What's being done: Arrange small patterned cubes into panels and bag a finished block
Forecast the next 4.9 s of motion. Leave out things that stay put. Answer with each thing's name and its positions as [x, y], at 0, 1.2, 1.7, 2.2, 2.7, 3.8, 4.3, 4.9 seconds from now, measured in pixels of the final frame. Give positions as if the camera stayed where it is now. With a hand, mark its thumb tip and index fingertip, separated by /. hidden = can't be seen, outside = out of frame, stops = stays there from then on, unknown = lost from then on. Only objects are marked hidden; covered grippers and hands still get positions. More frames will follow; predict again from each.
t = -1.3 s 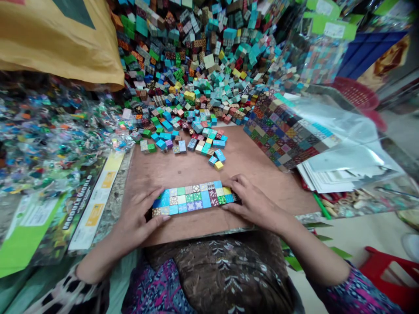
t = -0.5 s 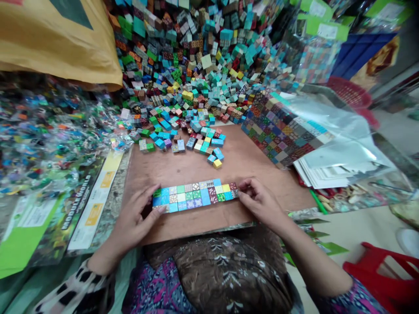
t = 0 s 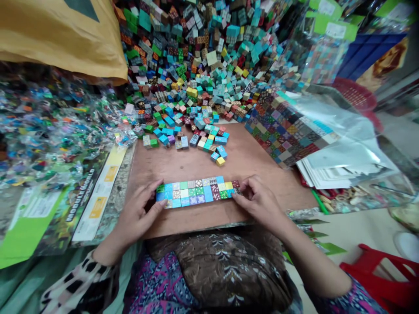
left hand: [163, 199]/[163, 179] [161, 197]/[161, 179] [162, 198]/[160, 179] [161, 197]/[161, 178] [160, 197]/[161, 179] [154, 195]/[160, 180] stops
right hand: [235, 192]/[241, 192] [234, 191]/[242, 198] [235, 192]/[242, 198] [228, 192]/[233, 198] [219, 194]/[225, 200] [200, 199]/[204, 204] [191, 200]/[193, 205] [179, 202]/[181, 206]

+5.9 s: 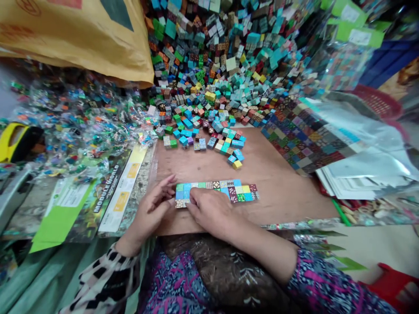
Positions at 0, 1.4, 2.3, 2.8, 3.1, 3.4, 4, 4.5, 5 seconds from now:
maroon and grey cube pair: [254, 192] [257, 184] [246, 176] [243, 175] [241, 173] [242, 169] [245, 164] [242, 165] [240, 168]
yellow and blue cube pair: [235, 162] [235, 162] [235, 162] [235, 162] [235, 162] [235, 162] [235, 162] [235, 162] [230, 169]
left hand: [174, 197]/[175, 175] [247, 205]/[252, 194] [243, 199]/[245, 187] [245, 198]/[245, 187] [244, 198]/[247, 185] [243, 198]/[248, 185] [243, 199]/[247, 187] [227, 171]/[231, 165] [227, 170]/[230, 167]
right hand: [190, 202]/[191, 204] [258, 192]/[254, 180] [250, 182]/[238, 173] [244, 176]/[239, 174] [244, 175]/[237, 173] [238, 174]/[239, 175] [240, 168]/[239, 164] [239, 168]/[233, 164] [237, 171]/[231, 168]

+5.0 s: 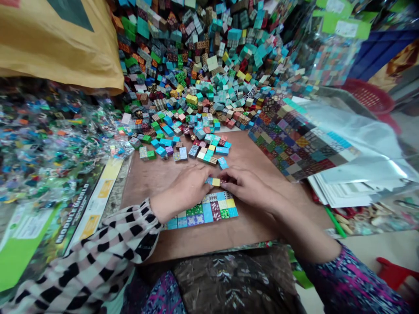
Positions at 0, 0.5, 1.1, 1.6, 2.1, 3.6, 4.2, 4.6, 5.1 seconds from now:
left hand: [210, 183]/[214, 179] [211, 188]/[220, 183] [222, 217]/[219, 186] [222, 216]/[218, 190] [222, 215]/[217, 190] [223, 214]/[218, 185] [223, 216]/[218, 185] [223, 216]/[218, 186] [228, 219]/[219, 189]
right hand: [221, 184]/[215, 181] [227, 184]/[219, 182] [248, 193]/[240, 188] [253, 203]/[247, 195] [254, 201]/[248, 198] [250, 198]/[245, 194] stops

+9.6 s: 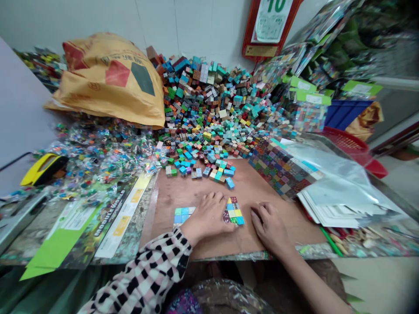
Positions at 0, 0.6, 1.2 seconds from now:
left hand: [237, 227]/[228, 204] [236, 226]/[229, 202] [231, 219]/[230, 193]

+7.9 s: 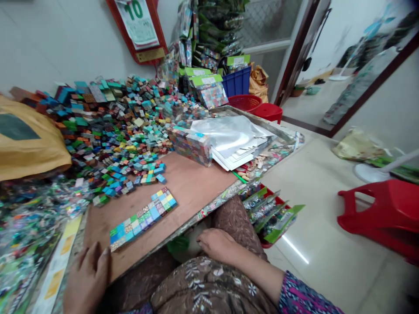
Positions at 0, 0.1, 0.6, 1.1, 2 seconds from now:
right hand: [202, 245]/[200, 248] [198, 245]/[197, 249] [189, 244]/[184, 249] [167, 209]/[163, 196] [162, 185]/[156, 180]

